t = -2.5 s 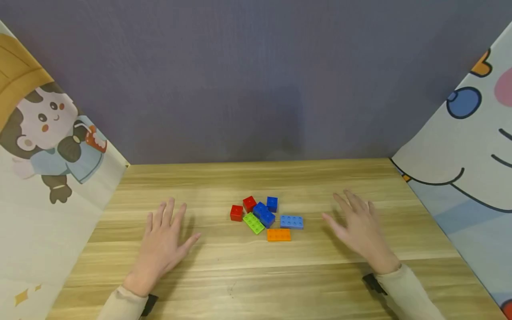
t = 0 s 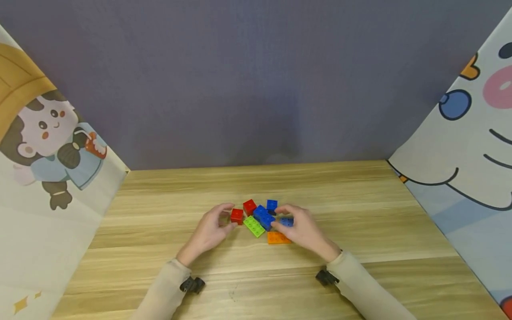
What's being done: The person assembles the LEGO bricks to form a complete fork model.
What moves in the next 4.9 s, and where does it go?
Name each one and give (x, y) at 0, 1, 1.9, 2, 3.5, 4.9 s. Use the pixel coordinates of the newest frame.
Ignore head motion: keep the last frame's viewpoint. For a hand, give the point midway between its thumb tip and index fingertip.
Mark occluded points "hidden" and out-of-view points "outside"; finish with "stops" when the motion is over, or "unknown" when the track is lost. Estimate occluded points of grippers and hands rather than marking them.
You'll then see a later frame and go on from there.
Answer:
red square LEGO brick: (237, 216) (239, 222) (242, 230) (243, 231) (247, 236) (248, 236)
blue square LEGO brick: (268, 221) (269, 220) (271, 218) (270, 217) (262, 222) (255, 225)
left hand: (236, 217) (238, 221) (241, 232) (242, 233) (246, 237) (247, 238)
right hand: (274, 220) (273, 222) (275, 219) (274, 219) (266, 222) (258, 226)

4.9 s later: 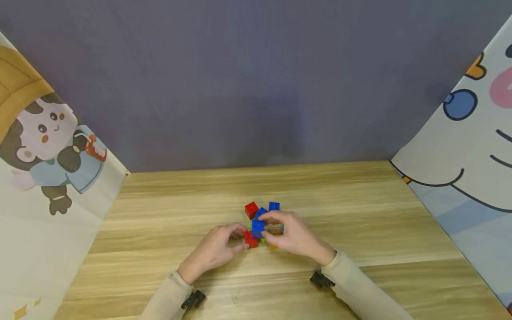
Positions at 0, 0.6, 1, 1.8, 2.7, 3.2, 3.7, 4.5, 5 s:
right hand: (261, 229) (257, 232) (255, 234) (253, 234) (251, 235) (251, 235) (251, 235) (252, 233) (257, 235)

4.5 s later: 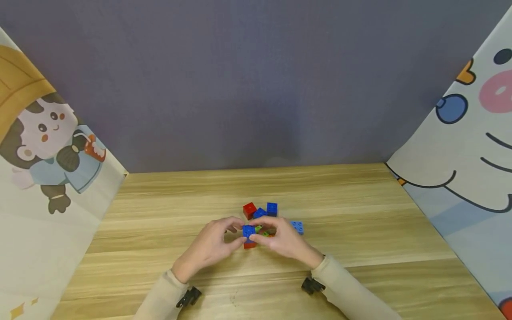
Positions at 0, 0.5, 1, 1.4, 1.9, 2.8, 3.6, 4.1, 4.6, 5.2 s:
red square LEGO brick: (250, 244) (249, 244) (247, 242) (243, 241) (232, 238) (203, 235) (194, 231) stops
blue square LEGO brick: (249, 233) (248, 233) (247, 233) (242, 231) (231, 228) (199, 226) (190, 221) stops
left hand: (248, 235) (246, 235) (244, 234) (240, 232) (227, 231) (195, 228) (185, 223) (186, 219) (197, 221) (214, 233)
right hand: (250, 233) (255, 234) (262, 236) (266, 237) (272, 238) (282, 237) stops

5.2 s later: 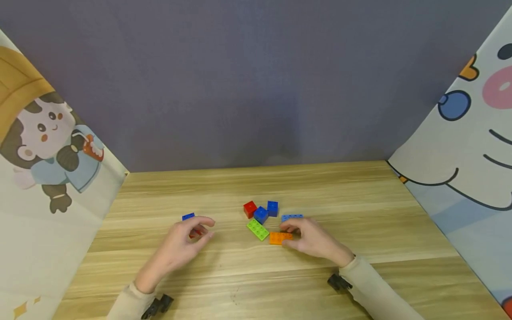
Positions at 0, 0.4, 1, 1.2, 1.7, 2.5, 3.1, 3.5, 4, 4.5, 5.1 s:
lime green LEGO plate: (258, 229) (258, 229) (258, 229) (258, 229) (258, 229) (259, 231) (259, 230) (258, 231) (250, 236) (248, 242) (248, 244)
left hand: (215, 233) (228, 235) (244, 234) (249, 234) (257, 234) (262, 234) (264, 234) (263, 235) (255, 239) (251, 245) (252, 248)

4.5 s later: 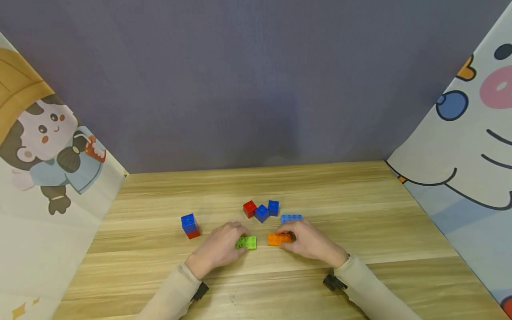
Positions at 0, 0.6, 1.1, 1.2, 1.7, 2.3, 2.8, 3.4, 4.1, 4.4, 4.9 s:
orange LEGO plate: (279, 239) (276, 241) (273, 242) stops
left hand: (250, 245) (251, 248) (253, 247) (253, 247) (255, 248) (258, 247) stops
right hand: (280, 243) (276, 246) (273, 246) (272, 246) (270, 246) (269, 247) (268, 247) (268, 247) (269, 242) (273, 227) (275, 213)

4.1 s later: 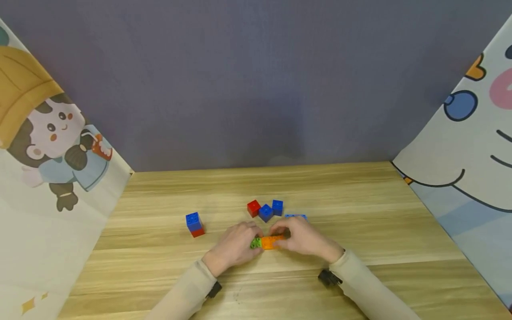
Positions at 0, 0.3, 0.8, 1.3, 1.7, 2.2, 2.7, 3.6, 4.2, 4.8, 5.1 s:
blue square LEGO brick: (278, 207) (278, 207) (278, 207) (278, 207) (278, 207) (278, 207) (278, 206) (281, 207) (283, 214) (283, 221) (282, 227)
right hand: (273, 242) (277, 227) (279, 213) (279, 209) (280, 208) (279, 209) (280, 208) (283, 207) (287, 213) (287, 223) (285, 228)

